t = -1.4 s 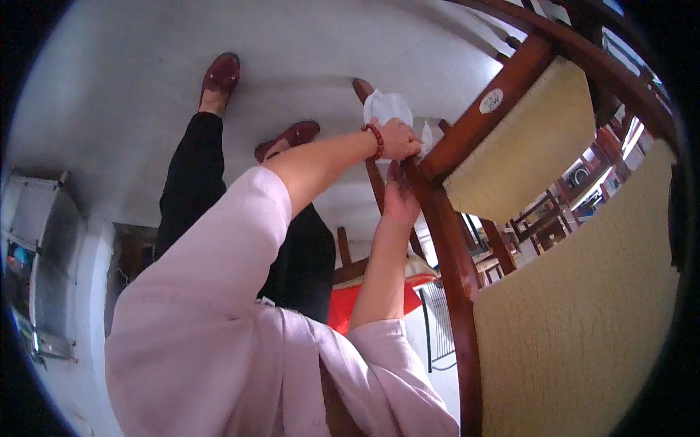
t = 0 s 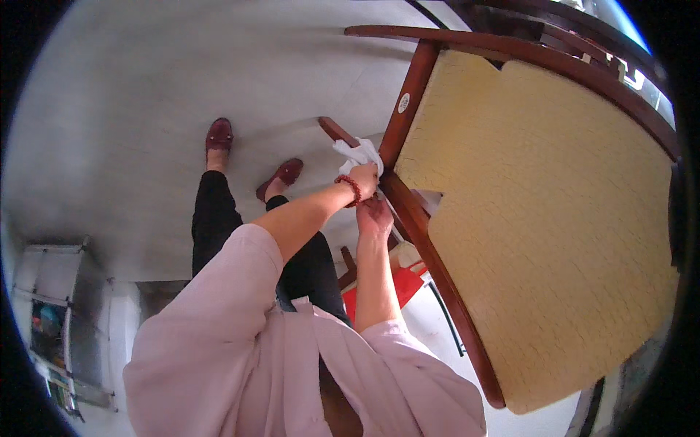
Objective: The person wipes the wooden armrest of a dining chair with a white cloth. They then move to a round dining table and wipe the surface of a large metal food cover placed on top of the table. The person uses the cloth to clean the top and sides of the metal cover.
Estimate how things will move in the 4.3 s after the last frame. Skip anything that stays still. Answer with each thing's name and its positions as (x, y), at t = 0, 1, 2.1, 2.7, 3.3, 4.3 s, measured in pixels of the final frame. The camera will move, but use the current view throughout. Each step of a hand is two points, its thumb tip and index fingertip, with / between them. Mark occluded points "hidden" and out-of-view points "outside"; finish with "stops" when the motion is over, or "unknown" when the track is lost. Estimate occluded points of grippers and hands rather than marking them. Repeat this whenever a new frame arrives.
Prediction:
white cloth: (359, 156) (458, 58) (392, 47) (377, 44) (393, 48) (390, 75)
left hand: (373, 175)/(371, 174) (474, 70)/(465, 74) (417, 72)/(416, 72) (393, 66)/(392, 64) (412, 71)/(407, 72) (406, 66)/(396, 81)
right hand: (381, 198)/(377, 188) (458, 92)/(456, 71) (422, 81)/(416, 67) (408, 71)/(399, 61) (418, 74)/(411, 60) (390, 86)/(381, 80)

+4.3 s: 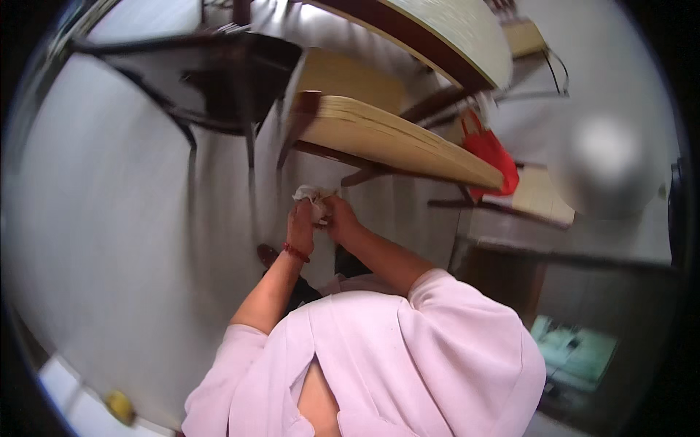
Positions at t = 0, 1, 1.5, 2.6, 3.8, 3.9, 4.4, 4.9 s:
white cloth: (314, 201) (461, 209) (470, 195) (445, 135) (535, 203) (544, 217) (539, 225) (533, 224)
red tote bag: (489, 158) (489, 158) (483, 157) (428, 74) (450, 91) stops
left hand: (308, 199)/(321, 199) (461, 184)/(453, 183) (462, 153)/(449, 157) (368, 112)/(370, 119) (512, 183)/(512, 177) (533, 205)/(530, 196) (529, 234)/(530, 215) (521, 228)/(523, 215)
right hand: (323, 198)/(316, 197) (477, 201)/(479, 204) (478, 185)/(484, 180) (447, 123)/(440, 118) (552, 212)/(556, 212) (553, 225)/(559, 224) (546, 226)/(551, 228) (542, 230)/(546, 229)

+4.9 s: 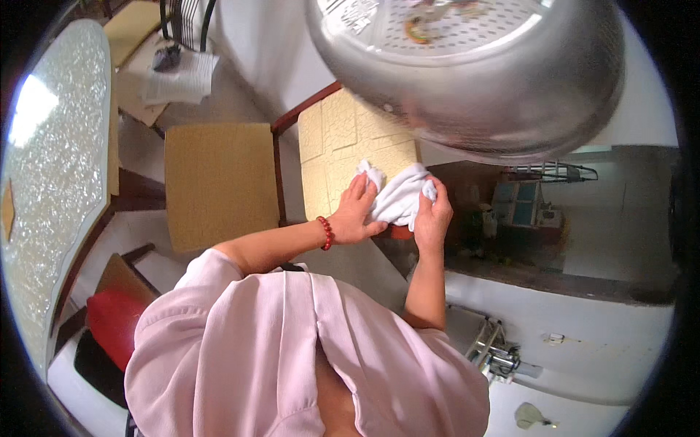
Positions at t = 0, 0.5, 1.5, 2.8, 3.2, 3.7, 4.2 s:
white cloth: (399, 194) (387, 177) (441, 199) hidden hidden hidden hidden
perforated metal food cover: (465, 66) (470, 7) (437, 0) outside outside outside outside
left hand: (382, 226)/(372, 187) (303, 58)/(348, 65) (296, 59)/(307, 54) unknown
right hand: (423, 193)/(431, 177) (470, 130)/(465, 116) (511, 143)/(488, 136) unknown

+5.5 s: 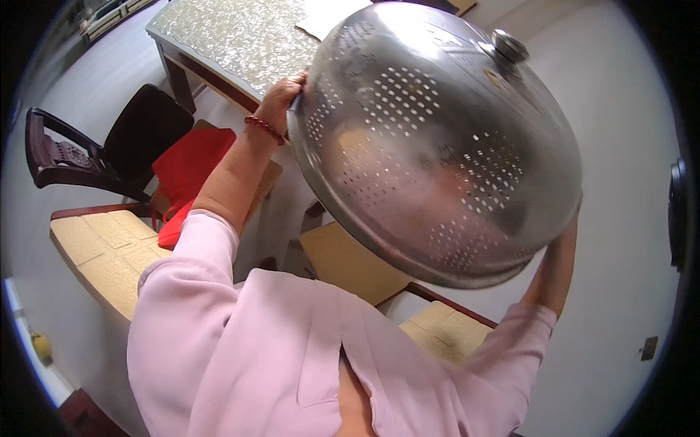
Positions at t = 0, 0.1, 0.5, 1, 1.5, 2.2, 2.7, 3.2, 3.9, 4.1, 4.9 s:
white cloth: hidden hidden hidden (430, 160) (415, 151) (466, 94) (391, 51) (365, 73) (378, 79) (381, 81) (378, 113)
perforated metal food cover: (435, 142) (410, 128) (344, 90) (336, 71) (333, 69) (335, 63) stops
left hand: (313, 87)/(329, 81) (280, 78)/(297, 72) (225, 61)/(239, 64) (243, 53)/(249, 55) (244, 50)/(250, 55) (236, 59)/(239, 67) (243, 60)/(241, 65) (311, 38)/(316, 32) (379, 95)/(384, 64) (377, 91)/(379, 59) (378, 104)/(400, 81)
right hand: (564, 179)/(558, 174) (541, 148)/(535, 144) (466, 74)/(463, 77) (427, 77)/(426, 79) (419, 80)/(418, 83) (498, 65)/(492, 65) (448, 24)/(444, 17) (373, 64)/(380, 56) (389, 64)/(403, 60) (388, 72)/(398, 63) (399, 101)/(401, 98)

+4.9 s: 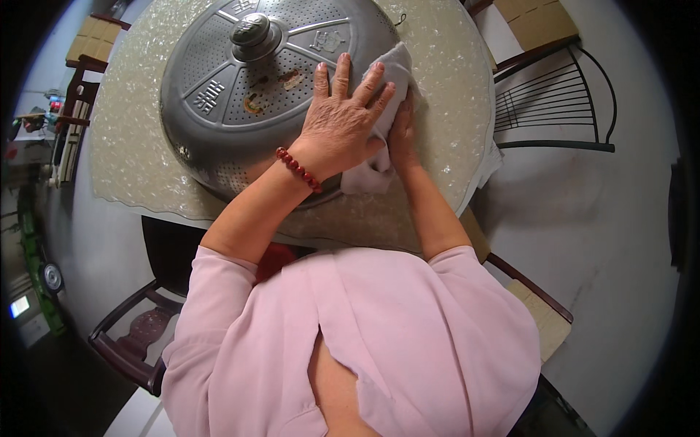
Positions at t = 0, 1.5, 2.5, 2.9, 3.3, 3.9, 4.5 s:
white cloth: (383, 126) (372, 132) (337, 98) (327, 96) (327, 105) (329, 123) (341, 125)
left hand: (376, 138)/(391, 82) (358, 118)/(369, 104) (301, 127)/(306, 101) (295, 128)/(293, 120) (279, 137)/(276, 125) (289, 139)/(307, 114) (315, 157)/(330, 123)
right hand: (404, 95)/(403, 77) (386, 100)/(377, 84) (322, 64)/(321, 39) (286, 101)/(274, 70) (287, 91)/(287, 61) (302, 75)/(311, 46) (371, 97)/(364, 86)

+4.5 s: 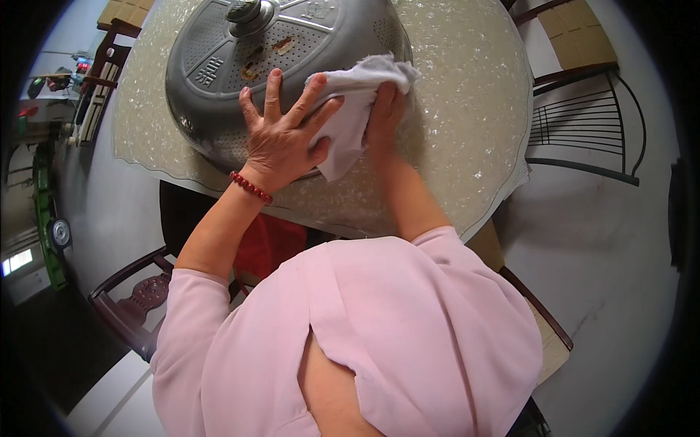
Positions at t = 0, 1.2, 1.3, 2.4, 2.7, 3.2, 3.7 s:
white cloth: (355, 109) (360, 120) (361, 118) (332, 99) (271, 121) (336, 111) (328, 97)
perforated metal food cover: (284, 74) (284, 74) (284, 74) (284, 74) (280, 68) (310, 54) (323, 53)
left hand: (319, 140)/(338, 105) (319, 135)/(343, 103) (318, 136)/(343, 104) (280, 108)/(294, 87) (203, 114)/(212, 95) (268, 119)/(272, 96) (277, 43)/(279, 19)
right hand: (391, 83)/(387, 71) (377, 97)/(379, 88) (389, 80)/(385, 74) (322, 46)/(335, 19) (253, 129)/(251, 93) (356, 88)/(370, 55) (320, 58)/(331, 23)

